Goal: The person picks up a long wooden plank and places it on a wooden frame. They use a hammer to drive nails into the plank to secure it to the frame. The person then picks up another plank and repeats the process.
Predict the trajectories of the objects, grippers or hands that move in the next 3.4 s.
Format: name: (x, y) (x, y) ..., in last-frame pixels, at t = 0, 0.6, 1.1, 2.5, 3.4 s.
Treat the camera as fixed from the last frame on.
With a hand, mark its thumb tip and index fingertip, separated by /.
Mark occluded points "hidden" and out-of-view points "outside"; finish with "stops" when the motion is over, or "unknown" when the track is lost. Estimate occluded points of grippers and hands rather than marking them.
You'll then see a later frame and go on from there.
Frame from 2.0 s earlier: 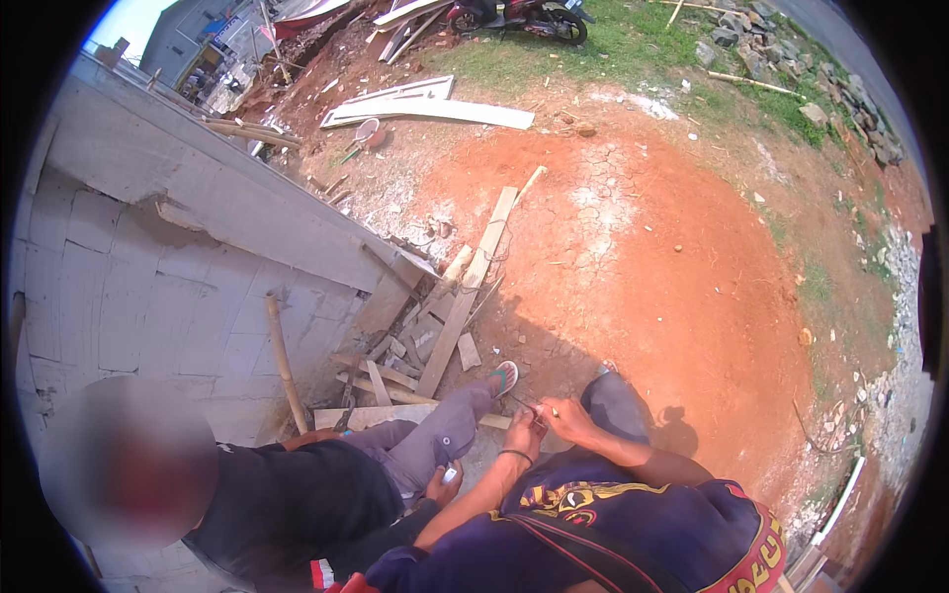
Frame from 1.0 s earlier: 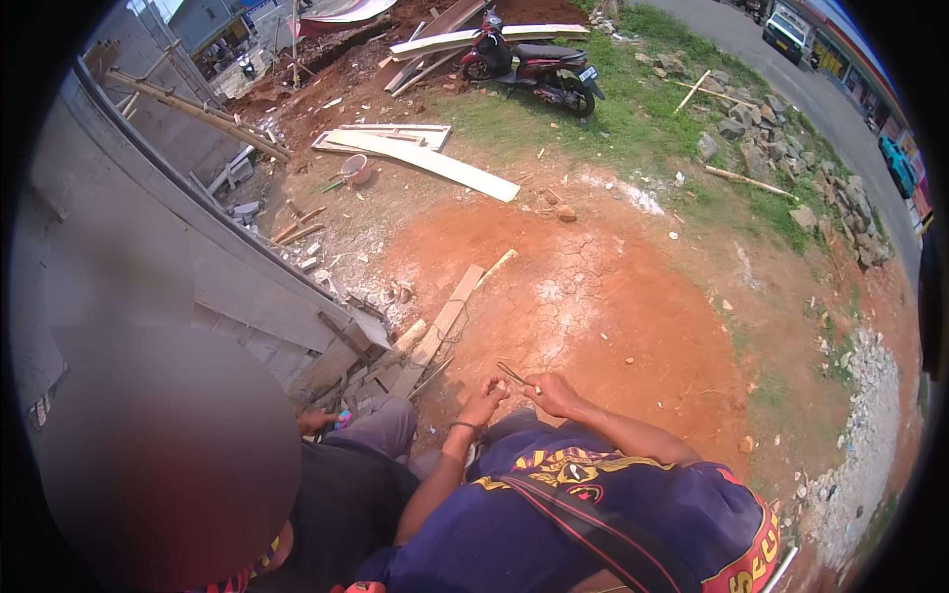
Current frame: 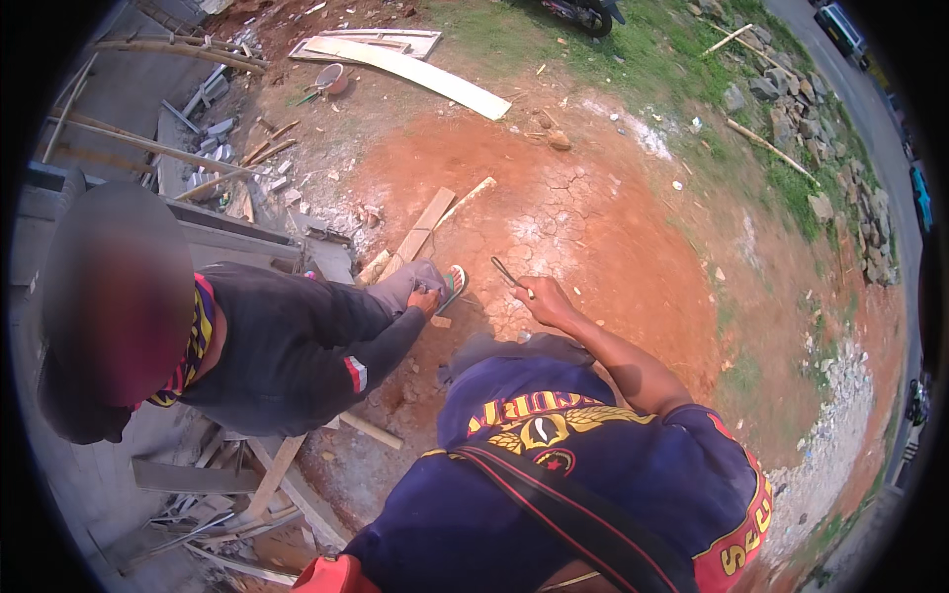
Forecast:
small metal pliers: (507, 274) (556, 249) (520, 221) (488, 115) (538, 108)
left hand: (429, 383)/(429, 384) (459, 336)/(457, 339) (481, 260)/(481, 264) (460, 127)/(461, 129) (427, 176)/(427, 177)
right hand: (516, 292)/(523, 295) (559, 266)/(564, 274) (526, 232)/(531, 235) (492, 120)/(494, 125) (534, 112)/(540, 118)

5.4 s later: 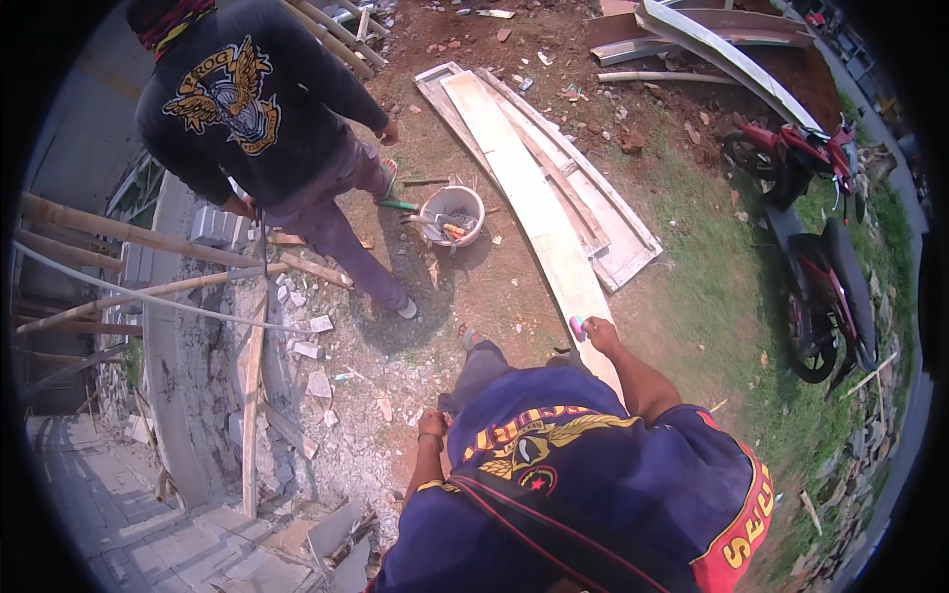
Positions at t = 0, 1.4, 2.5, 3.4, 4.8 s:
pink plastic tool bucket: (451, 216) (451, 216) (451, 216) (460, 263) (462, 242)
left hand: (440, 412)/(441, 414) (361, 243)/(358, 255) (361, 255)/(353, 261) (319, 240)/(312, 243) (323, 134)/(318, 134)
right hand: (584, 325)/(586, 328) (460, 211)/(464, 216) (468, 255)/(470, 262) (466, 291)/(473, 294) (419, 148)/(421, 155)

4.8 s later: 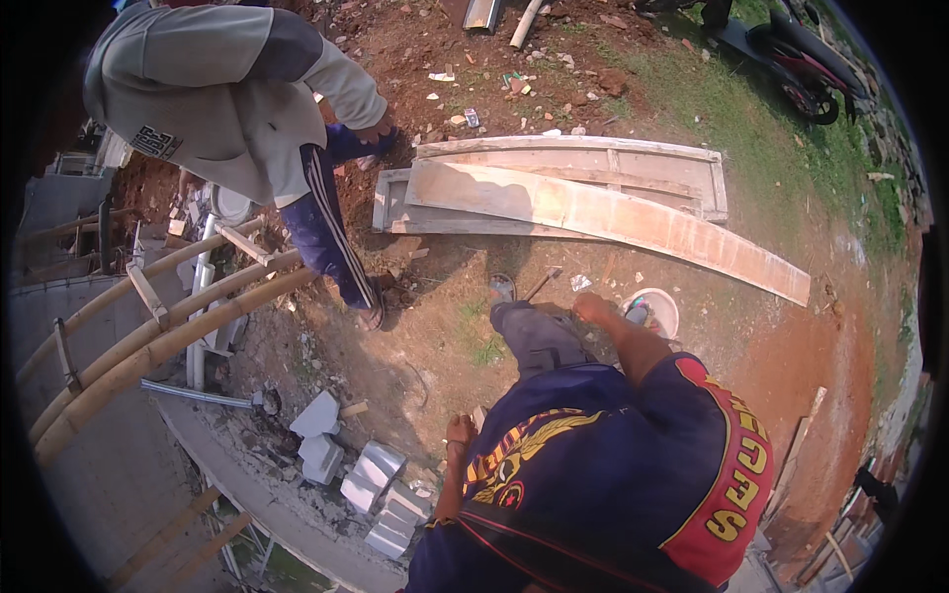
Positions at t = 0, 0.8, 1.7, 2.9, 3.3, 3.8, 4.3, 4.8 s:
long plywood plank: (615, 216) (615, 216) (608, 217) (577, 207) (572, 209) (563, 252) (542, 264) (542, 264)
framed wooden formwork panel: (564, 175) (564, 175) (564, 175) (564, 175) (564, 175) (564, 175) (532, 206) (535, 206)
left hand: (463, 408)/(462, 415) (421, 303)/(418, 314) (477, 219)/(472, 210) (450, 199)/(448, 199) (446, 205)/(447, 203) (470, 204)/(462, 202) (488, 181)/(482, 164) (456, 237)/(450, 219)
right hand: (573, 310)/(580, 312) (538, 281)/(537, 286) (603, 246)/(602, 246) (571, 216)/(568, 218) (613, 233)/(612, 230) (577, 277)/(579, 274) (560, 297)/(560, 298) (549, 253)/(554, 235)

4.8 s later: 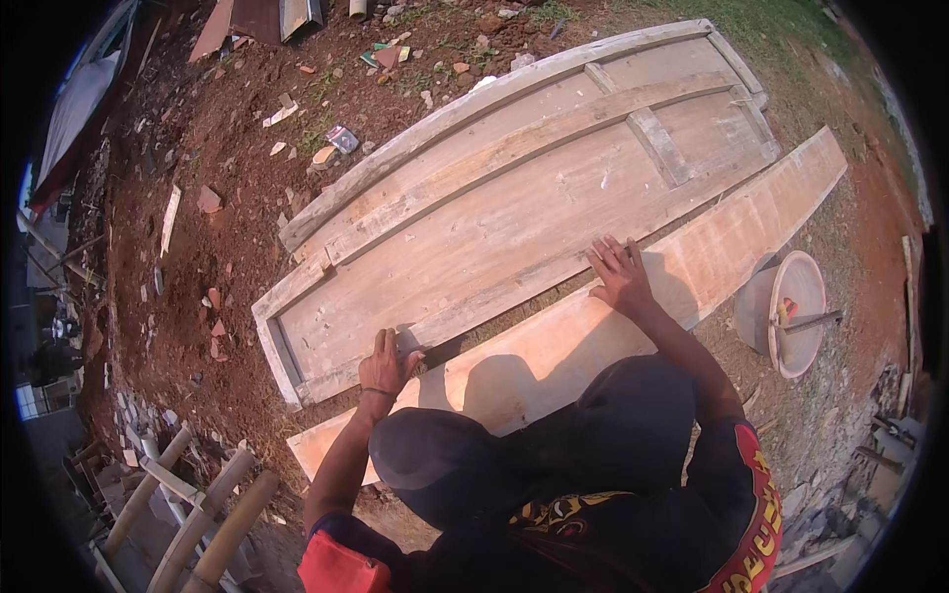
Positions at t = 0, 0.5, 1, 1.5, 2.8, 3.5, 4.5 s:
framed wooden formwork panel: (526, 222) (563, 207) (515, 143) (538, 131) (596, 204) (546, 251) (568, 224)
left hand: (421, 355)/(392, 329) (386, 369)/(367, 349) (295, 304)/(291, 289) (402, 244)/(366, 203) (566, 253)/(525, 233) (366, 385)/(341, 372) (228, 450)/(228, 459)
right hand: (596, 291)/(592, 256) (601, 253)/(581, 228) (562, 138)/(542, 88) (561, 135)/(541, 85) (701, 162)/(685, 131) (680, 186)/(663, 136) (670, 185)/(657, 135)

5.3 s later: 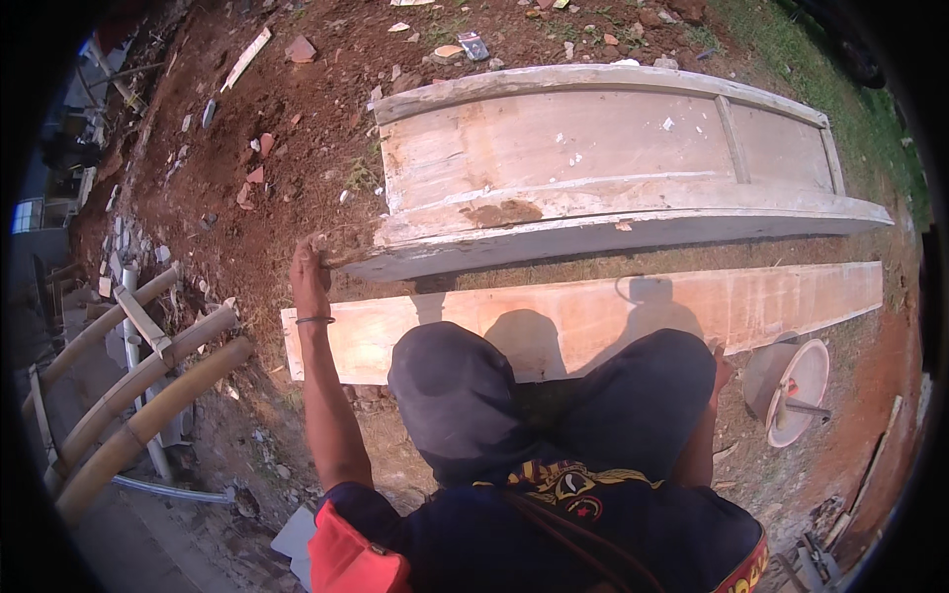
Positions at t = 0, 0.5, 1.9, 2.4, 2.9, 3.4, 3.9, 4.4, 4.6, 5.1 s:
long plywood plank: (608, 319) (625, 319) (743, 306) (736, 307) (738, 315) (755, 295) (753, 262) (762, 240) (628, 246) (577, 314)
framed wooden formwork panel: (630, 225) (623, 227) (516, 384) stops
left hand: (313, 249)/(322, 240) (376, 271)/(342, 264) (356, 255)/(342, 258) (361, 250)/(347, 251) (362, 251)/(350, 250) (358, 255)/(346, 255) (341, 258)/(331, 260) (249, 279)/(259, 280) (252, 301)/(271, 310) (298, 328)/(316, 347)
right hand: (712, 342)/(716, 356) (702, 348)/(686, 349) (725, 343)/(729, 329) (744, 348)/(750, 332) (780, 351)/(786, 329) (838, 334)/(841, 307) (858, 291)/(854, 272) (843, 287)/(832, 272) (809, 292)/(793, 273) (815, 292)/(806, 280)

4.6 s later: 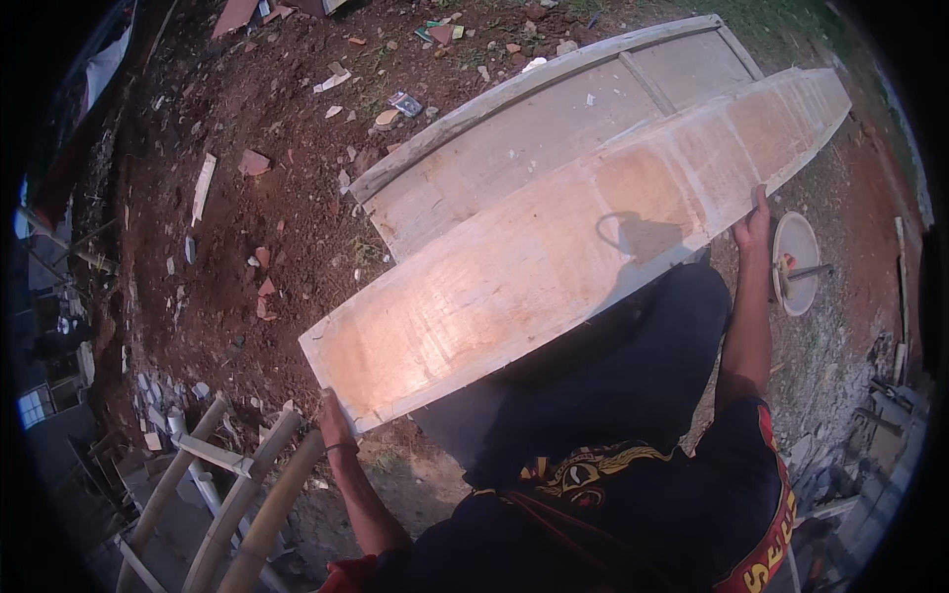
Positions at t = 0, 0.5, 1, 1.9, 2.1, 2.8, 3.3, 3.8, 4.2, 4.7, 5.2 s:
long plywood plank: (601, 230) (605, 248) (622, 222) (618, 209) (630, 220) (598, 246) (588, 256) (609, 243) (622, 233) (686, 189) (689, 178)
wooden-handled hatchet hammer: hidden hidden hidden (663, 288) (678, 289) (484, 193) (419, 316) (422, 316) (469, 279) (776, 202) (784, 197)
left hand: (325, 390)/(340, 392) (376, 394)/(393, 404) (388, 355)/(400, 367) (345, 333)/(350, 334) (360, 336)/(365, 339) (379, 322)/(392, 327) (381, 320)/(394, 326) (380, 321)/(392, 325) (378, 324)/(387, 329) (365, 328)/(368, 329) (348, 326)/(351, 324)
right hand: (758, 182)/(740, 172) (766, 177)/(755, 171) (773, 154)/(762, 153) (647, 321)/(655, 325) (668, 310)/(666, 313) (536, 227)/(546, 203) (468, 326)/(473, 304) (472, 332)/(483, 310) (507, 312)/(529, 291) (749, 206)/(755, 211) (750, 192)/(754, 190)

